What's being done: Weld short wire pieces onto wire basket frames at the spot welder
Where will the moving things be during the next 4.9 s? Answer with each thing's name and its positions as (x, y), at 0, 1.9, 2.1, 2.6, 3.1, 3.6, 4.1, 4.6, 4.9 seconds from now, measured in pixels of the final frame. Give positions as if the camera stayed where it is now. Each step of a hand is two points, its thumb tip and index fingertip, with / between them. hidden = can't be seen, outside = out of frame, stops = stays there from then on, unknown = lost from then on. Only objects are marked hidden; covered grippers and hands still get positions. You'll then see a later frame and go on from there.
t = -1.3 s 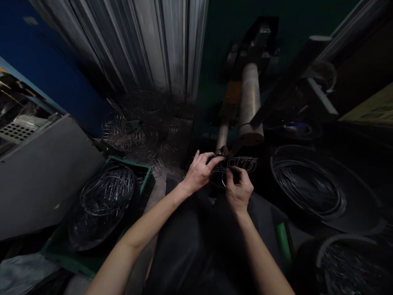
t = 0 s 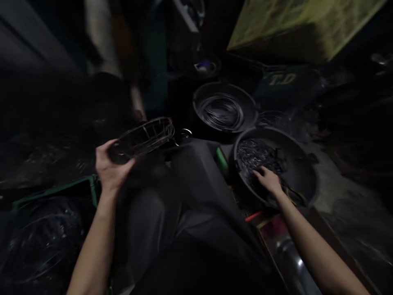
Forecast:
round wire basket frame: (142, 139) hidden hidden hidden (158, 153) (158, 160) (153, 151) (145, 141) (146, 138)
short wire piece: hidden (206, 163) (207, 164) (207, 165) (211, 169) (174, 164) (156, 152) (147, 142) (148, 139)
right hand: (256, 172)/(258, 172) (212, 166)/(208, 166) (211, 167)/(209, 166) (211, 167)/(210, 166) (216, 173)/(214, 173) (173, 163)/(179, 163) (156, 155)/(159, 155) (149, 146)/(152, 145) (149, 143)/(152, 143)

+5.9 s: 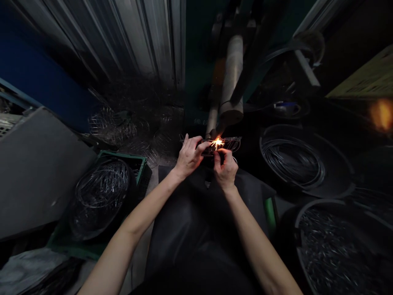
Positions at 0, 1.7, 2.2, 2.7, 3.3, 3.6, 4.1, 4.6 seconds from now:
round wire basket frame: (214, 145) (220, 183) (212, 175) (215, 178) (213, 180) (213, 170) (211, 157) (212, 148)
short wire piece: hidden hidden hidden hidden (222, 187) (217, 174) (213, 159) (214, 152)
left hand: (201, 152)/(208, 143) (202, 186)/(205, 169) (196, 180)/(195, 160) (201, 184)/(204, 167) (205, 188)/(211, 172) (205, 180)/(210, 165) (203, 164)/(208, 150) (205, 156)/(209, 141)

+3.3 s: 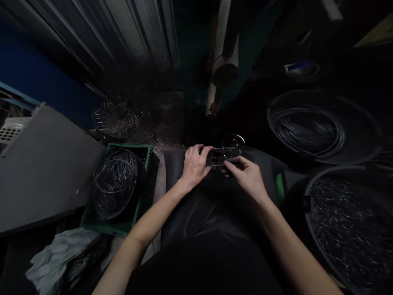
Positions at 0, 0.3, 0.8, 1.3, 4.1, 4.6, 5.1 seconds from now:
round wire basket frame: (214, 157) (214, 146) (210, 132) (211, 123) hidden hidden hidden
short wire piece: (223, 161) (217, 149) (212, 134) (212, 127) hidden hidden hidden
left hand: (207, 165)/(212, 149) (206, 157)/(210, 141) (203, 141)/(207, 125) (204, 133)/(206, 116) unknown
right hand: (224, 161)/(226, 164) (218, 152)/(219, 153) (213, 138)/(214, 138) (214, 132)/(214, 130) (380, 200)/(360, 199) (254, 178)/(250, 174) (262, 173)/(258, 173)

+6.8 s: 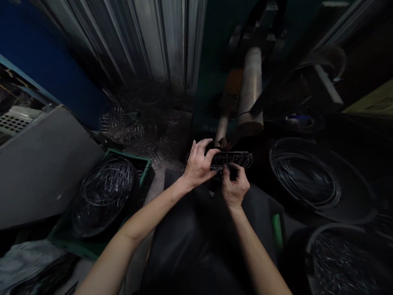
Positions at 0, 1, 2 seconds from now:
round wire basket frame: (222, 160) (223, 157) (220, 198)
left hand: (216, 166)/(218, 151) (216, 163)/(219, 149) (199, 199)/(208, 191)
right hand: (226, 167)/(226, 167) (226, 164)/(224, 162) (319, 243)/(319, 234)

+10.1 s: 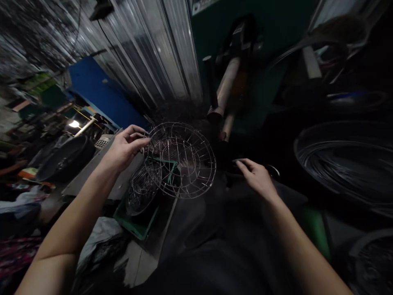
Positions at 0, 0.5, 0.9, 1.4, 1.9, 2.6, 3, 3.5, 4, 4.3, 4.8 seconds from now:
round wire basket frame: (181, 160) (179, 162) (179, 160) (189, 140) (194, 128) (190, 135) (201, 129) (198, 134) (203, 125) (197, 131) (197, 125)
left hand: (150, 142)/(144, 135) (152, 144)/(147, 138) (148, 140)/(143, 135) (164, 96)/(157, 100) (192, 63)/(181, 67) (181, 94)/(170, 91) (182, 97)/(173, 92) (164, 115)/(158, 113) (180, 90)/(172, 87) (159, 121)/(153, 118) (166, 114)/(159, 111)
right hand: (237, 163)/(234, 163) (220, 161)/(218, 165) (215, 157)/(217, 159) (221, 146)/(226, 148) (220, 144)/(226, 144) (220, 141)/(227, 141) (232, 130)/(242, 131) (228, 125)/(237, 122) (232, 122)/(243, 119) (229, 116)/(239, 111) (231, 118)/(242, 114)

